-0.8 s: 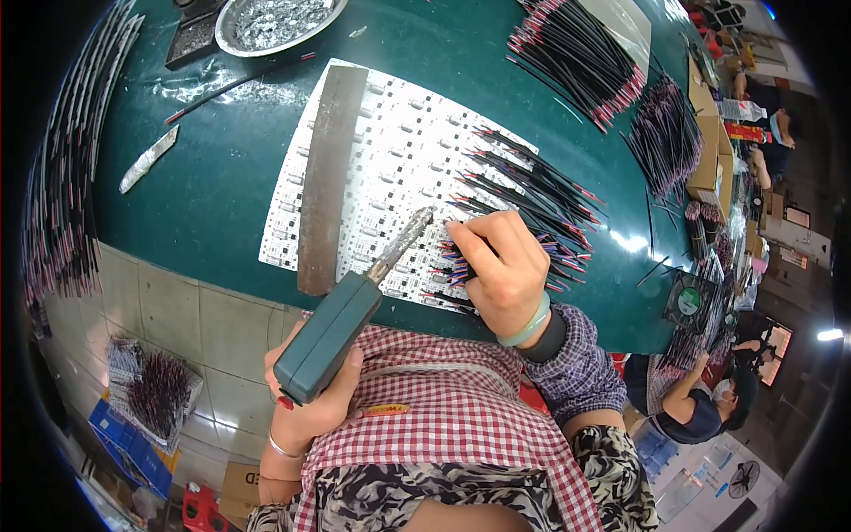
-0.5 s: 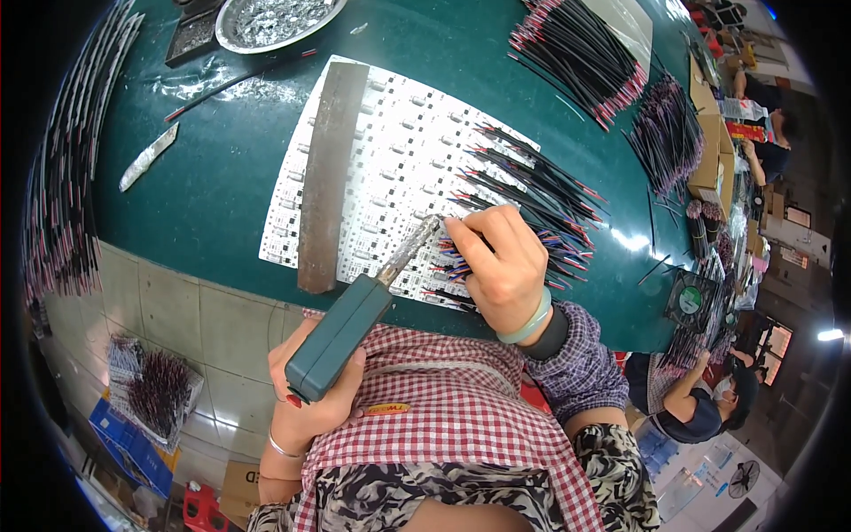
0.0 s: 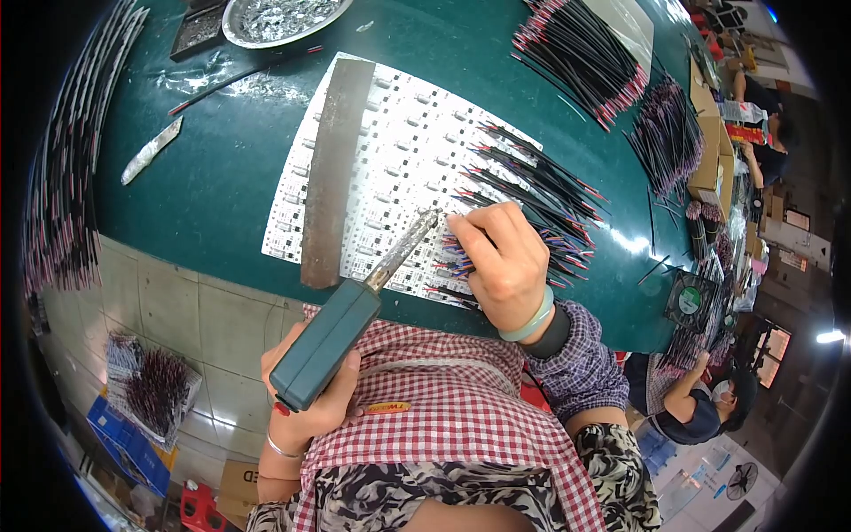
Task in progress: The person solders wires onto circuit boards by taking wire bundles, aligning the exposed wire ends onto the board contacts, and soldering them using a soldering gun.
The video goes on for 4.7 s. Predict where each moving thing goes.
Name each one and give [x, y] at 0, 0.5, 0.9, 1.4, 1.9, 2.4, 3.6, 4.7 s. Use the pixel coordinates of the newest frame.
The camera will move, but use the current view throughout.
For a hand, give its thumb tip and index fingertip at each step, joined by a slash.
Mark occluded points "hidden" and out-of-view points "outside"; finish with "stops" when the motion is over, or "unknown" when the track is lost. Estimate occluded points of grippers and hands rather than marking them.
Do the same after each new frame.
green soldering gun: [336, 334] [350, 333] [328, 337] [325, 340] [343, 341] [332, 346] [333, 345] [319, 350]
black cable with colored wire ends: [467, 218] [466, 220] [466, 220] [465, 230] [462, 238] [461, 239] [460, 241] [462, 248]
left hand: [349, 358]/[344, 340] [355, 358]/[350, 339] [347, 363]/[340, 344] [343, 364]/[336, 345] [352, 367]/[345, 349] [348, 369]/[342, 354] [349, 369]/[342, 351] [344, 379]/[336, 364]
right hand: [477, 253]/[458, 219] [464, 251]/[457, 223] [464, 252]/[457, 224] [470, 264]/[448, 222] [472, 272]/[450, 237] [471, 271]/[450, 239] [463, 276]/[448, 240] [466, 278]/[450, 243]

